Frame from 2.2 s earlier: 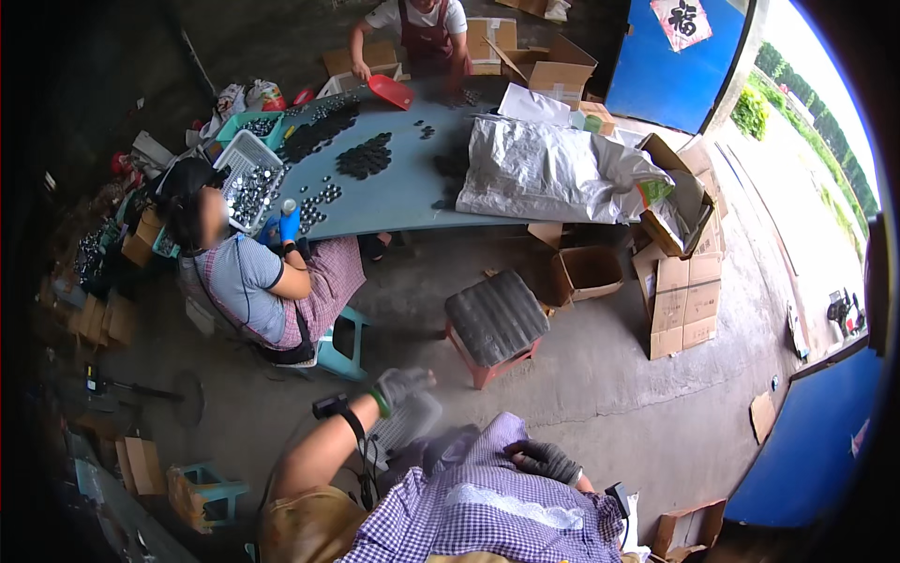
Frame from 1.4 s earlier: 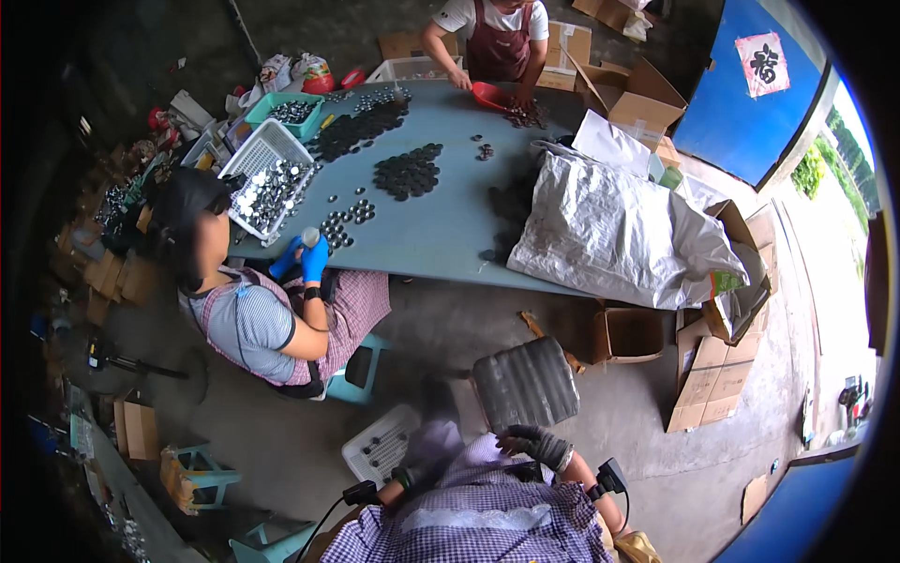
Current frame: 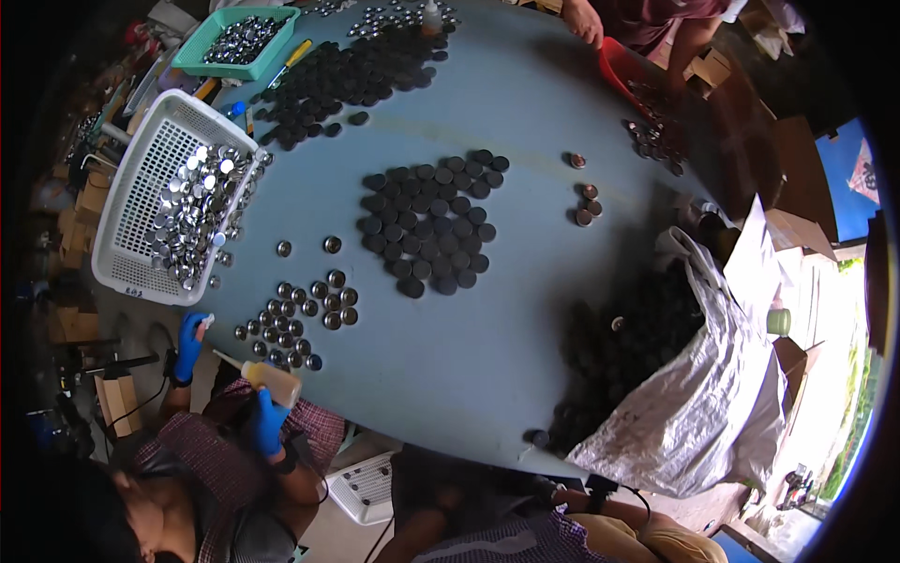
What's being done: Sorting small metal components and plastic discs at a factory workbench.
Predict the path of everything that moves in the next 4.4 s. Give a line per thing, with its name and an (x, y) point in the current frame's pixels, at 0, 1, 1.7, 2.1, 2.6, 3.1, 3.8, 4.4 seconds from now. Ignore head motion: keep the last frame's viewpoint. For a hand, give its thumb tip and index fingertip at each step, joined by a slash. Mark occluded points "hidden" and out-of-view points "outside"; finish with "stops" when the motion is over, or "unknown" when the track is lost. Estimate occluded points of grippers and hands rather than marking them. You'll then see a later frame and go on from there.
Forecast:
black round disc: (537, 438) (537, 438) (537, 438) (500, 425) (455, 407) (466, 415) (475, 420) (476, 426)
black round disc: hidden hidden hidden hidden hidden hidden (535, 425) (510, 437)
left hand: (452, 487)/(449, 480) (473, 432)/(470, 431) (461, 455)/(454, 452) (531, 421)/(538, 408) (453, 408)/(443, 395) (467, 420)/(457, 404) (477, 425)/(467, 410) (478, 432)/(469, 415)
right hand: (496, 447)/(495, 440) (527, 416)/(525, 411) (538, 475)/(529, 466) (563, 489)/(554, 483) (584, 477)/(577, 470) (576, 444)/(573, 435) (536, 435)/(531, 416) (531, 441)/(497, 423)

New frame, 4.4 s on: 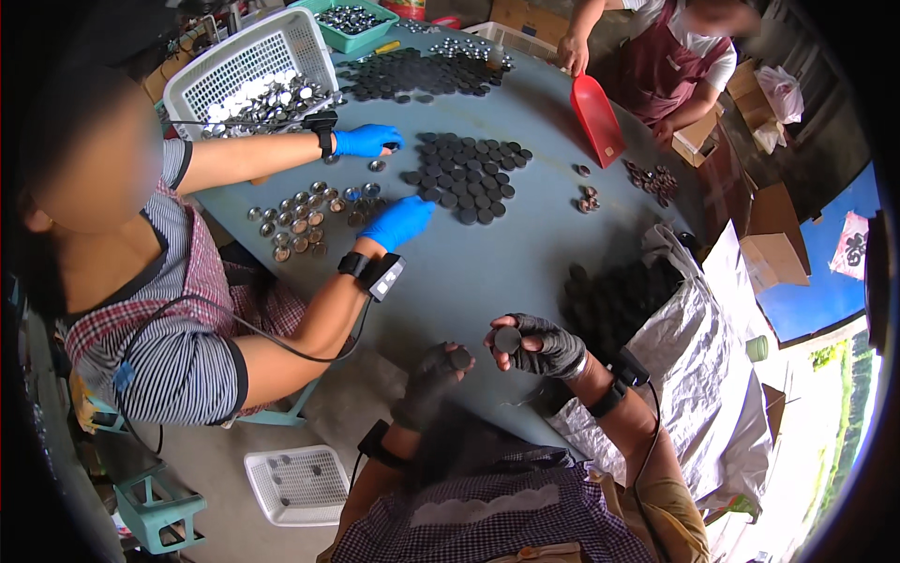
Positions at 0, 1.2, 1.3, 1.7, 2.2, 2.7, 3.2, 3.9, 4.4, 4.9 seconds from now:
black round disc: (460, 359) (485, 340) (498, 335) hidden hidden hidden hidden hidden hidden hidden
black round disc: (508, 339) (510, 306) hidden hidden hidden hidden hidden hidden hidden hidden
black round disc: hidden hidden hidden hidden hidden (483, 249) (489, 250) (469, 253) (484, 267) hidden
left hand: (460, 369)/(454, 350) (484, 339)/(481, 330) (503, 339)/(499, 333) (486, 276)/(480, 256) (478, 252)/(474, 241) (448, 323)/(439, 306) (437, 355)/(430, 344) (421, 321)/(407, 302) (410, 318)/(408, 315) (446, 333)/(439, 324)
right hand: (531, 342)/(495, 324) (511, 321)/(510, 315) (524, 327)/(520, 317) (503, 253)/(500, 236) (498, 248)/(492, 238) (475, 268)/(473, 256) (481, 276)/(479, 269) (464, 278)/(463, 271) (476, 289)/(471, 284) (501, 287)/(498, 280)

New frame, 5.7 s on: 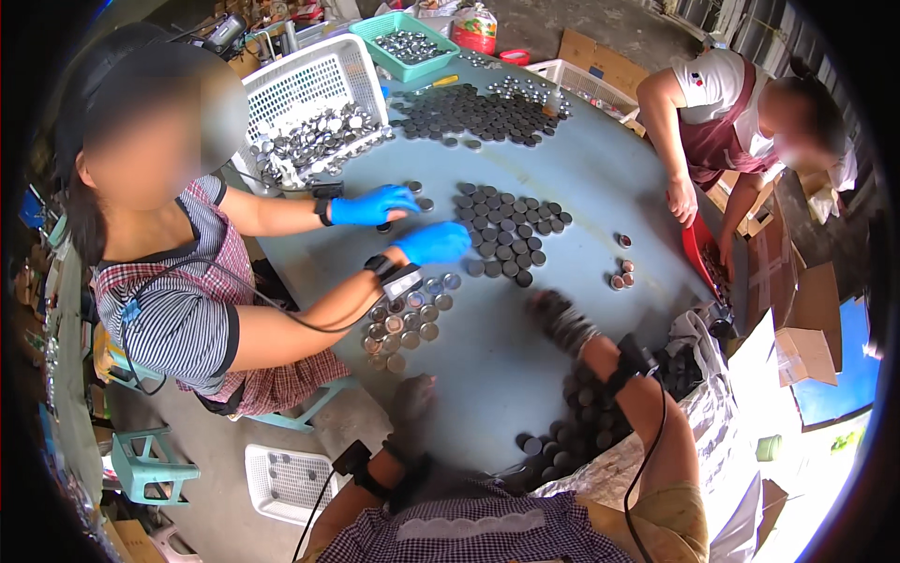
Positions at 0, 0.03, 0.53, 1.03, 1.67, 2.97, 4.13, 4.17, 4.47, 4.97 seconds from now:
black round disc: hidden hidden hidden hidden hidden hidden hidden hidden (489, 280) (480, 302)
left hand: (421, 390)/(420, 377) (423, 387)/(423, 374) (465, 284)/(463, 270) (476, 382)/(471, 361) (442, 405)/(440, 394) (431, 404)/(423, 393) (488, 282)/(486, 262) (486, 284)/(484, 265) (474, 335)/(476, 324) (465, 382)/(463, 361)
right hand: (526, 312)/(522, 306) (534, 302)/(530, 293) (501, 288)/(510, 269) (488, 338)/(485, 325) (424, 325)/(424, 315) (483, 362)/(482, 354) (498, 276)/(492, 260) (491, 274)/(484, 258) (499, 307)/(492, 285) (481, 319)/(483, 306)

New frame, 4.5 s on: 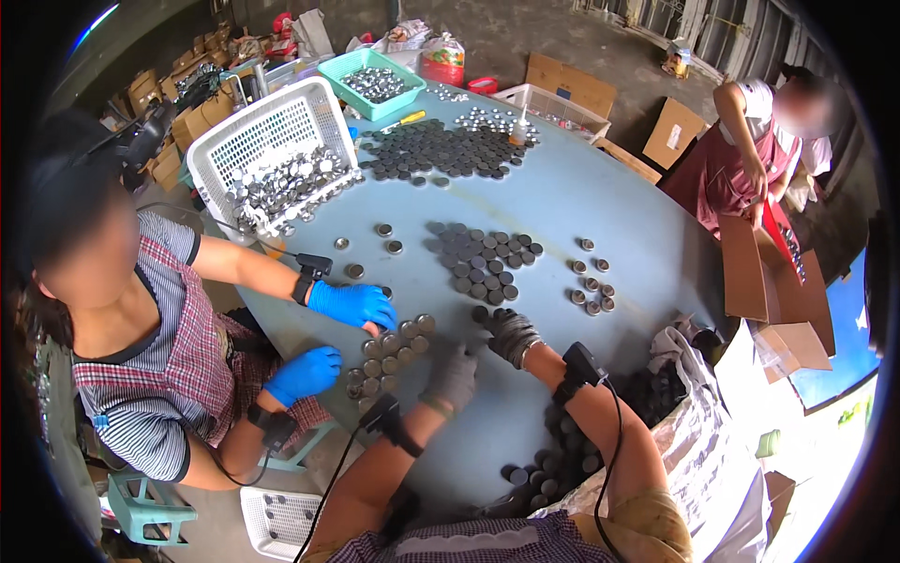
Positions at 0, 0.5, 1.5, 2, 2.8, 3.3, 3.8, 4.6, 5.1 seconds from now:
black round disc: (480, 314) (470, 337) (465, 364) (462, 377) hidden hidden hidden hidden hidden
round metal cap: hidden hidden (369, 402) (386, 412) (416, 428) hidden hidden hidden hidden
left hand: (466, 370)/(468, 358) (458, 416)/(455, 396) (375, 422)/(361, 407) (386, 415)/(378, 405) (414, 436)/(406, 416) (400, 431)/(390, 414) (495, 326)/(496, 306) (445, 438)/(442, 417) (422, 438)/(416, 426)
right hand: (490, 341)/(483, 318) (473, 353)/(474, 340) (426, 385)/(422, 375) (454, 403)/(457, 397) (447, 438)/(433, 415) (497, 375)/(485, 366) (510, 300)/(515, 283) (466, 385)/(466, 373) (409, 380)/(408, 366)

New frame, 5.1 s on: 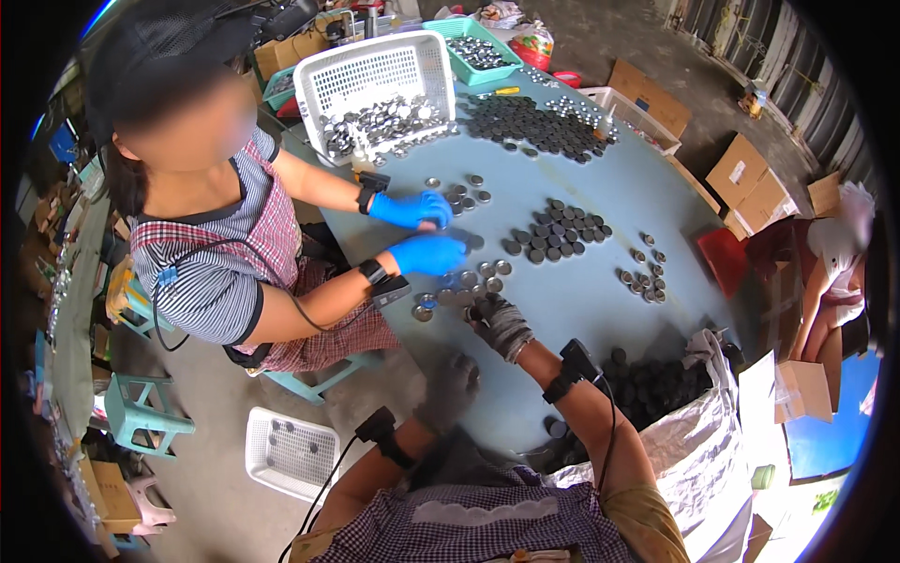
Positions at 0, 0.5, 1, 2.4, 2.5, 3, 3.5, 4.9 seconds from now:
left hand: (474, 375)/(472, 362) (425, 318)/(418, 306) (434, 316)/(425, 299) (445, 360)/(448, 339) (437, 356)/(437, 335) (531, 305)/(534, 285) (536, 304)/(536, 294) (465, 302)/(462, 290)
right hand: (473, 318)/(474, 305) (491, 339)/(493, 333) (492, 340)/(497, 334) (467, 370)/(458, 350) (471, 371)/(457, 356) (594, 282)/(601, 266) (573, 290)/(576, 286) (528, 326)/(526, 325)

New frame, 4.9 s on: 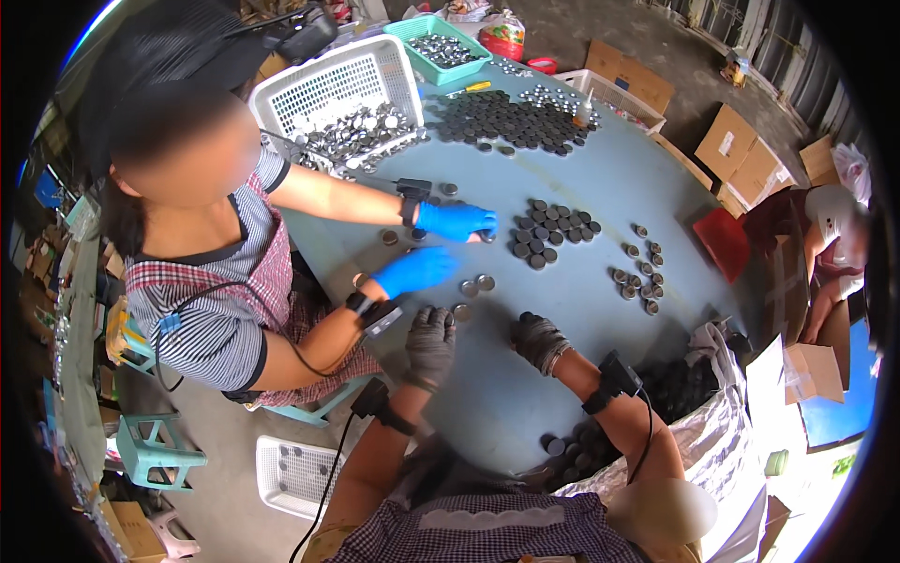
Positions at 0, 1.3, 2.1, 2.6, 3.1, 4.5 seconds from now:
left hand: (450, 323)/(445, 311) (482, 364)/(480, 351) (532, 274)/(534, 256) (464, 393)/(463, 382) (459, 394)/(455, 390) (454, 395)/(456, 392)
right hand: (520, 339)/(518, 337) (500, 361)/(499, 350) (548, 269)/(549, 252) (535, 324)/(536, 311) (496, 307)/(499, 295) (484, 287)/(487, 280)

